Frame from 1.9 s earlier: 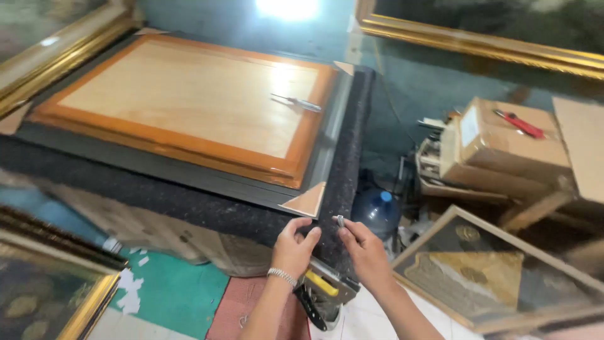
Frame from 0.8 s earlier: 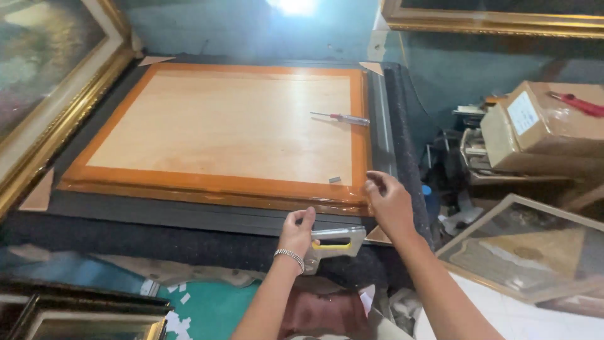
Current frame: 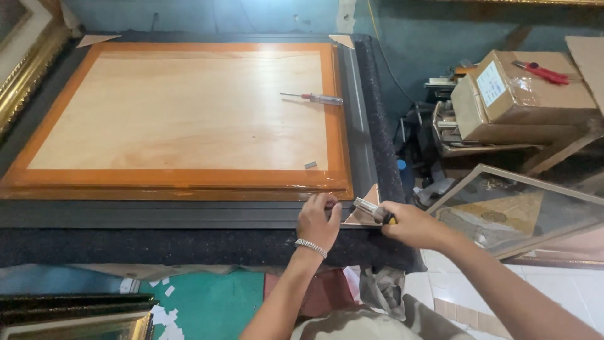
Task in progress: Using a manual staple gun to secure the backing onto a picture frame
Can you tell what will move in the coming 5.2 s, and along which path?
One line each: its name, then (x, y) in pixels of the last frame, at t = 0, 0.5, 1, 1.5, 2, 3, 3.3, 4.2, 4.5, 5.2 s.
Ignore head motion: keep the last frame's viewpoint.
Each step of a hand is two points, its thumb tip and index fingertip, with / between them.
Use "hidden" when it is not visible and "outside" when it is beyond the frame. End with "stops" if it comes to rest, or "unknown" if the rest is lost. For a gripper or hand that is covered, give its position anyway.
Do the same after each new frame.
silver staple gun with yellow and black handle: (375, 212) (359, 201) (349, 200) (346, 197) (343, 197) (375, 220) (387, 208) (373, 215) stops
left hand: (339, 206)/(336, 202) (343, 234)/(328, 200) (336, 231)/(327, 201) (334, 232)/(328, 202) (334, 231)/(329, 202) (333, 232)/(330, 203) (337, 235)/(332, 205) (342, 202)/(343, 201) stops
right hand: (382, 229)/(376, 220) (359, 214)/(365, 205) (337, 211)/(356, 204) (340, 207)/(354, 206) (343, 207)/(358, 206) (368, 208)/(371, 218) (382, 207)/(384, 207) (382, 203)/(364, 210) stops

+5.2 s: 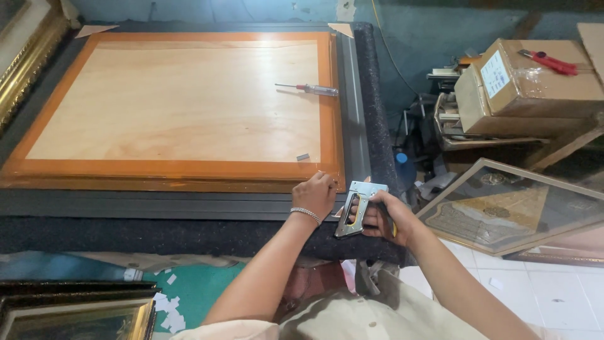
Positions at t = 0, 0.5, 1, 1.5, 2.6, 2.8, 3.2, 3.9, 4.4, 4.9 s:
silver staple gun with yellow and black handle: (361, 208) (361, 208) (361, 209) (361, 208) (360, 205) (358, 205) (354, 220) (291, 201) (276, 190) (273, 190)
left hand: (333, 190)/(329, 190) (334, 193)/(331, 190) (334, 199)/(335, 192) (329, 197)/(326, 192) (332, 214)/(328, 210) (319, 214)/(304, 216) (284, 227)/(283, 196) (267, 224)/(269, 197) (260, 219)/(265, 192) (261, 220)/(265, 193)
right hand: (373, 198)/(353, 203) (371, 197)/(352, 203) (373, 199)/(353, 203) (374, 200)/(353, 203) (373, 200)/(354, 199) (370, 202)/(354, 197) (359, 218)/(357, 218) (291, 213)/(299, 209) (273, 196)/(285, 197) (273, 197)/(285, 199)

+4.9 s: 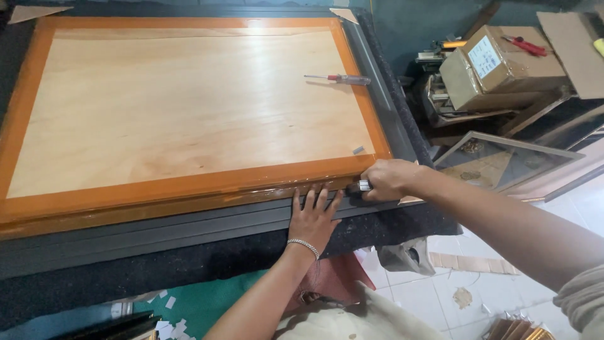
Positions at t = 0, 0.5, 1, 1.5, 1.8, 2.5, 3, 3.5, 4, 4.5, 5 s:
silver staple gun with yellow and black handle: (361, 188) (358, 187) (395, 193) (358, 200) (311, 199) (284, 198) (283, 199) (289, 197) (332, 201) (314, 202) (196, 212)
left hand: (338, 220)/(341, 192) (340, 221)/(340, 195) (339, 221)/(343, 193) (313, 224)/(314, 195) (283, 230)/(275, 197) (281, 228)/(272, 199) (281, 230)/(271, 203) (282, 229)/(273, 201) (280, 228)/(282, 199) (251, 234)/(252, 201) (182, 246)/(170, 213)
right hand: (365, 195)/(373, 194) (361, 192)/(368, 192) (397, 201)/(400, 199) (361, 211)/(367, 202) (312, 208)/(318, 199) (281, 205)/(302, 201) (281, 206)/(302, 202) (284, 207)/(302, 204) (316, 192)/(324, 209) (313, 212)/(308, 207) (184, 226)/(206, 217)

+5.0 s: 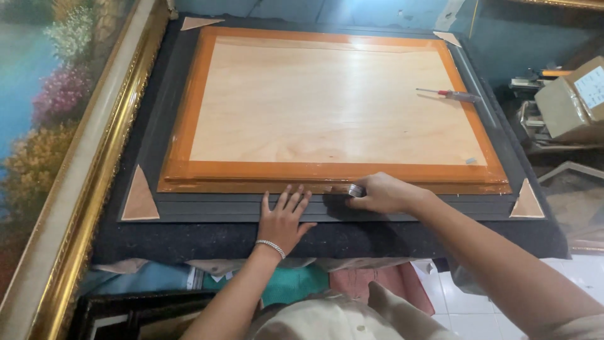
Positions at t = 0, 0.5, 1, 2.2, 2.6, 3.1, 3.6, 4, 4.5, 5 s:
silver staple gun with yellow and black handle: (351, 192) (322, 193) (318, 190) (319, 193) (320, 194) (317, 193) (350, 212) (361, 218) stops
left hand: (316, 223)/(310, 193) (312, 223)/(304, 194) (310, 224)/(303, 193) (309, 224)/(301, 194) (308, 224)/(301, 197) (308, 224)/(303, 196) (308, 223)/(303, 193) (316, 227)/(309, 191) (311, 193)/(311, 192) (316, 185)/(312, 188)
right hand: (346, 201)/(353, 198) (314, 200)/(335, 200) (305, 198)/(323, 196) (322, 204)/(337, 202) (328, 201)/(337, 201) (312, 203)/(337, 199) (333, 204)/(348, 213) (356, 202)/(356, 210) (357, 195)/(352, 208) (359, 196)/(352, 210)

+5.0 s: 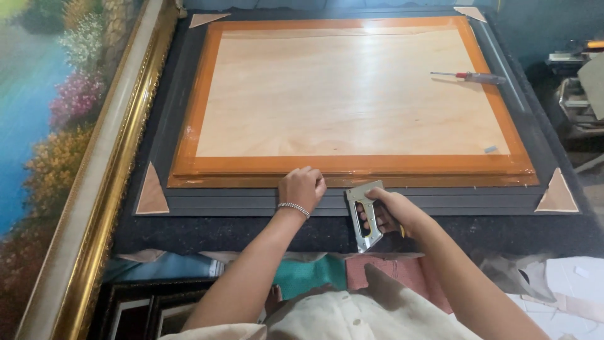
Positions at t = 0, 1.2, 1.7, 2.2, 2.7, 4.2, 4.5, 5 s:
silver staple gun with yellow and black handle: (367, 214) (330, 193) (324, 188) (328, 189) (327, 189) (388, 190) (428, 197) (448, 185)
left hand: (322, 182)/(318, 184) (317, 223)/(310, 193) (316, 222)/(307, 194) (315, 221)/(306, 192) (315, 222)/(306, 193) (382, 202)/(383, 189) (423, 207)/(421, 196) (448, 193)/(434, 191)
right hand: (364, 194)/(359, 207) (324, 204)/(337, 197) (327, 204)/(341, 198) (325, 198)/(346, 197) (325, 200)/(347, 193) (423, 169)/(417, 194) (463, 169)/(465, 195) (509, 148)/(507, 142)

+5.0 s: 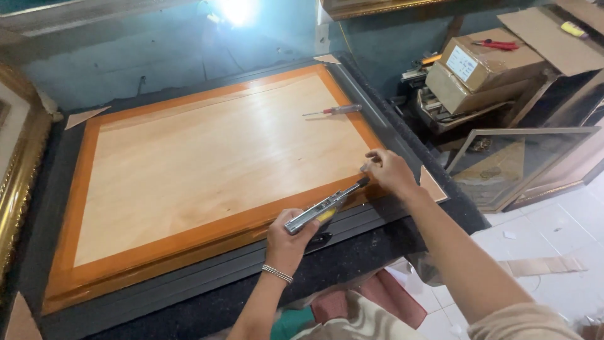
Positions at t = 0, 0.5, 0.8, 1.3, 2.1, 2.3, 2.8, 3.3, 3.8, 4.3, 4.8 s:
silver staple gun with yellow and black handle: (317, 213) (267, 216) (234, 224) (211, 233) (232, 233) (243, 228) (278, 210) (271, 218) (227, 242) (209, 250) (204, 258)
small strip of metal staples: (365, 168) (311, 181) (248, 234) (223, 241) (246, 237) (262, 233) (286, 218) (337, 173) (328, 174) stops
left hand: (318, 221)/(308, 223) (278, 230)/(270, 225) (249, 236)/(240, 233) (217, 245)/(212, 241) (243, 246)/(234, 241) (253, 242)/(243, 238) (290, 226)/(281, 216) (281, 230)/(272, 220) (237, 245)/(230, 241) (218, 254)/(211, 248) (215, 262)/(208, 255)
right hand: (366, 162)/(367, 157) (310, 185)/(312, 178) (250, 240)/(243, 227) (211, 248)/(206, 238) (243, 241)/(234, 232) (266, 232)/(258, 229) (283, 214)/(289, 229) (333, 171)/(344, 172) (233, 234)/(222, 230) (216, 241)/(203, 236) (210, 253)/(194, 241)

